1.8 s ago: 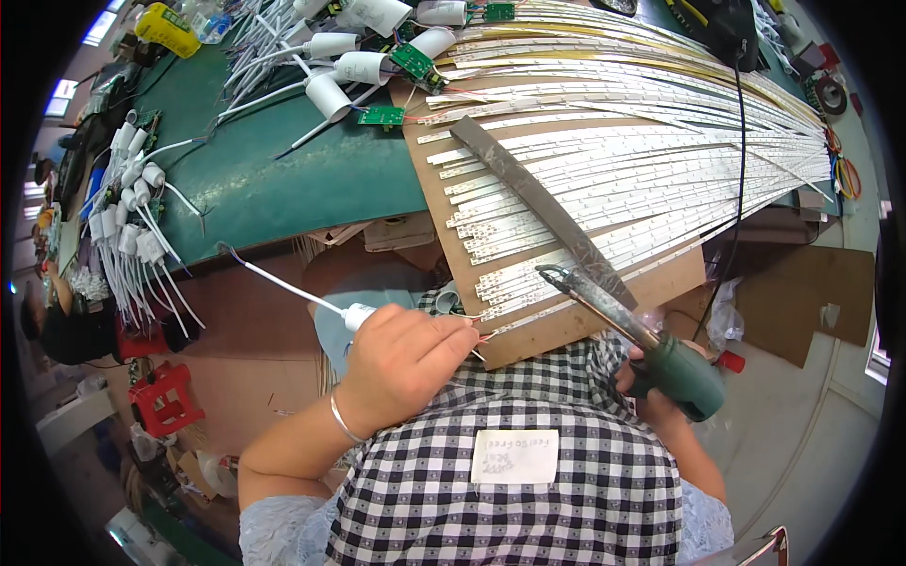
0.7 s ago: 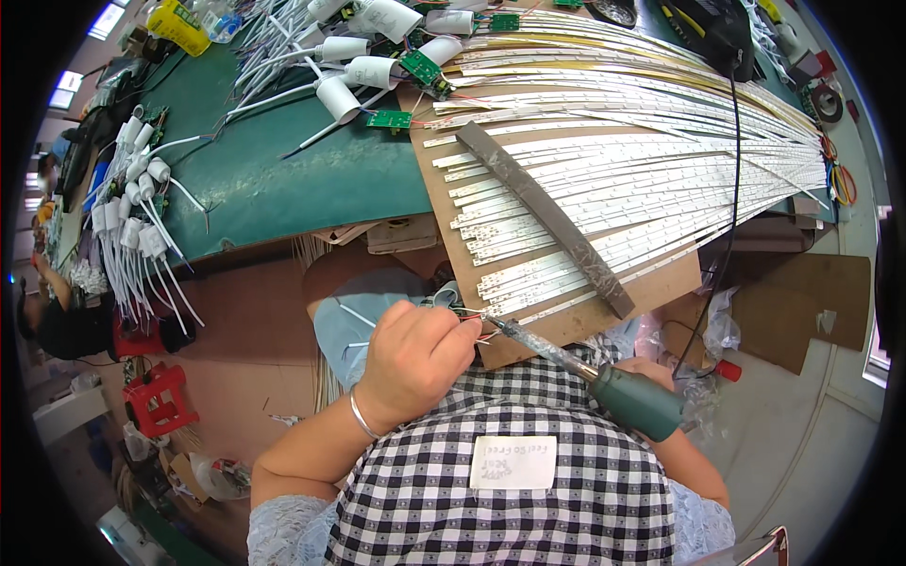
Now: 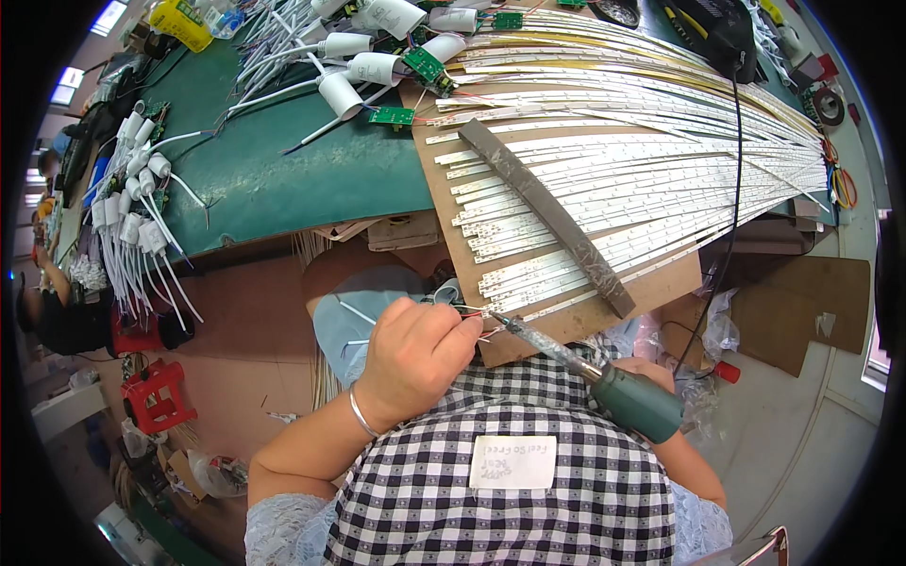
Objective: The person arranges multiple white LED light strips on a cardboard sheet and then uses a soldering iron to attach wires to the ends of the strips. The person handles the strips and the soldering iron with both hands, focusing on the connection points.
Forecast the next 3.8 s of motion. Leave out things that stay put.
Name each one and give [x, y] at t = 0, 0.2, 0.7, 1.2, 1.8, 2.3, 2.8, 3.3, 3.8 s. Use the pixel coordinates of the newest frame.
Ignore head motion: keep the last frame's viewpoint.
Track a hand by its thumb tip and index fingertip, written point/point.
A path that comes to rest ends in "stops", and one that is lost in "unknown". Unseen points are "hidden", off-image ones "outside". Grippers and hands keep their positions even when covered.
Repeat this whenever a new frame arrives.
green soldering gun: [606, 383] [600, 382] [629, 380] [644, 360] [641, 359] [629, 371] [612, 377] [628, 371] [654, 339]
left hand: [461, 340]/[476, 324] [462, 340]/[476, 324] [461, 340]/[476, 324] [462, 337]/[475, 324] [461, 335]/[460, 325] [469, 327]/[469, 325] stops
right hand: [604, 405]/[605, 380] [597, 407]/[604, 382] [623, 404]/[614, 384] [633, 388]/[621, 381] [630, 393]/[618, 371] [618, 404]/[614, 381] [626, 391]/[605, 372] [620, 395]/[615, 370] [653, 373]/[629, 358]

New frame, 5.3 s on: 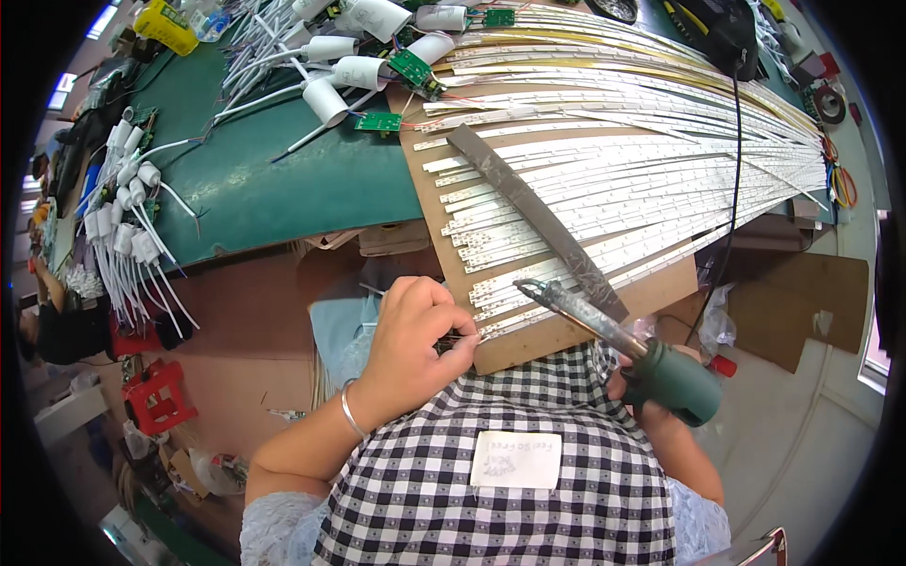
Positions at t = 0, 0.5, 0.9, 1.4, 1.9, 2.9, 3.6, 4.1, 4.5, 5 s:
green soldering gun: [644, 359] [618, 385] [609, 381] [646, 360] [645, 358] [644, 353] [656, 341] [669, 332] [670, 340] [660, 322]
LED driver with white cap and cable: [382, 294] hidden hidden hidden hidden [428, 334] stops
left hand: [466, 341]/[464, 334] [464, 334]/[463, 335] [465, 333]/[465, 336] [462, 332]/[465, 334] [463, 332]/[466, 334] [387, 345]/[381, 332] [400, 294]/[390, 288] [253, 283]/[251, 284] [397, 286]/[383, 289] [189, 351]/[191, 351]
right hand: [642, 395]/[620, 363] [615, 413]/[616, 390] [607, 420]/[620, 378] [639, 404]/[627, 371] [640, 399]/[625, 365] [640, 397]/[624, 366] [666, 392]/[634, 338] [674, 394]/[637, 328] [671, 402]/[640, 338] [665, 381]/[631, 317]

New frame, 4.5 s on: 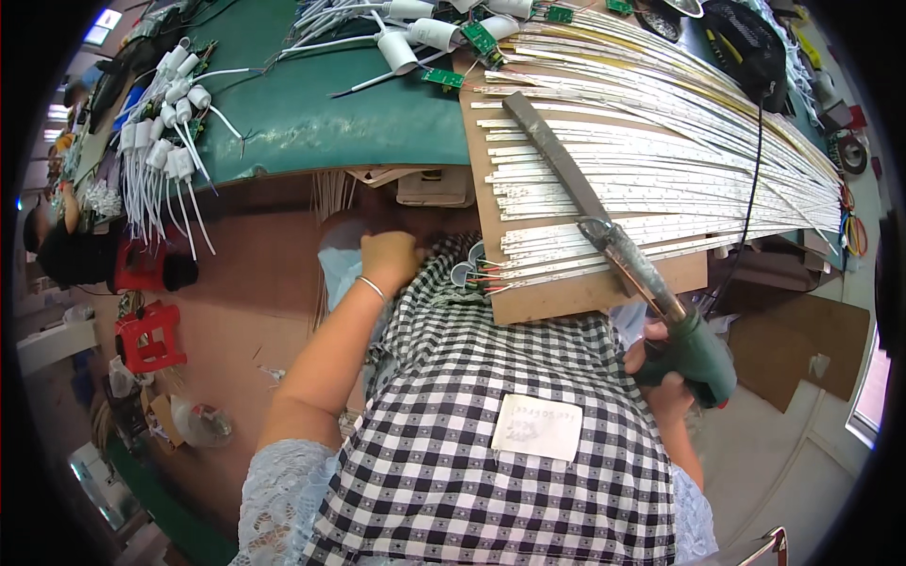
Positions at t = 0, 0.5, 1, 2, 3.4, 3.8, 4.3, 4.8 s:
green soldering gun: [678, 325] [671, 306] [695, 285] [713, 305] [691, 307] [670, 338] [651, 354] [650, 353]
LED driver with white cap and cable: [396, 52] [396, 52] [396, 52] [396, 52] [380, 71] [417, 156] [434, 198] [429, 188]
left hand: [419, 249]/[404, 251] [200, 272]/[202, 272] [367, 165]/[366, 149] [432, 268]/[446, 243] [437, 132]/[441, 121] [474, 245]/[489, 231] [486, 281]/[503, 274] [494, 263]/[504, 252]
right hand: [675, 382]/[649, 324] [671, 359]/[643, 302] [692, 350]/[657, 291] [706, 370]/[677, 306] [686, 362]/[655, 310] [677, 379]/[647, 341] [640, 386]/[630, 366] [641, 381]/[630, 363]

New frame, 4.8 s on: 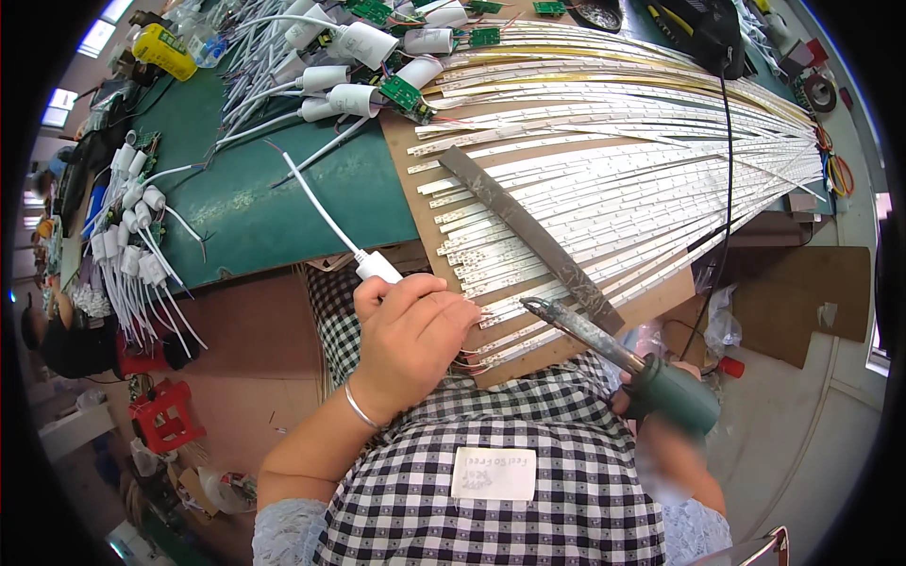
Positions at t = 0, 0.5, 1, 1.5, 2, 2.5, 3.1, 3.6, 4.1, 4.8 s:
green soldering gun: [644, 375] [619, 393] [616, 392] [602, 388] [633, 377] [623, 384] [621, 384] [620, 384] [601, 384] [632, 381]
left hand: [465, 325]/[471, 315] [460, 348]/[475, 334] [459, 347]/[474, 336] [461, 343]/[472, 332] [461, 344]/[472, 333] [459, 343]/[472, 334] [463, 342]/[470, 332] [462, 334]/[463, 329] stops
right hand: [638, 407]/[626, 387] [614, 425]/[615, 403] [612, 432]/[613, 400] [602, 435]/[606, 383] [622, 421]/[620, 389] [615, 425]/[625, 382] [615, 418]/[618, 400] [615, 416]/[618, 392] [604, 418]/[606, 384] [622, 424]/[622, 391]

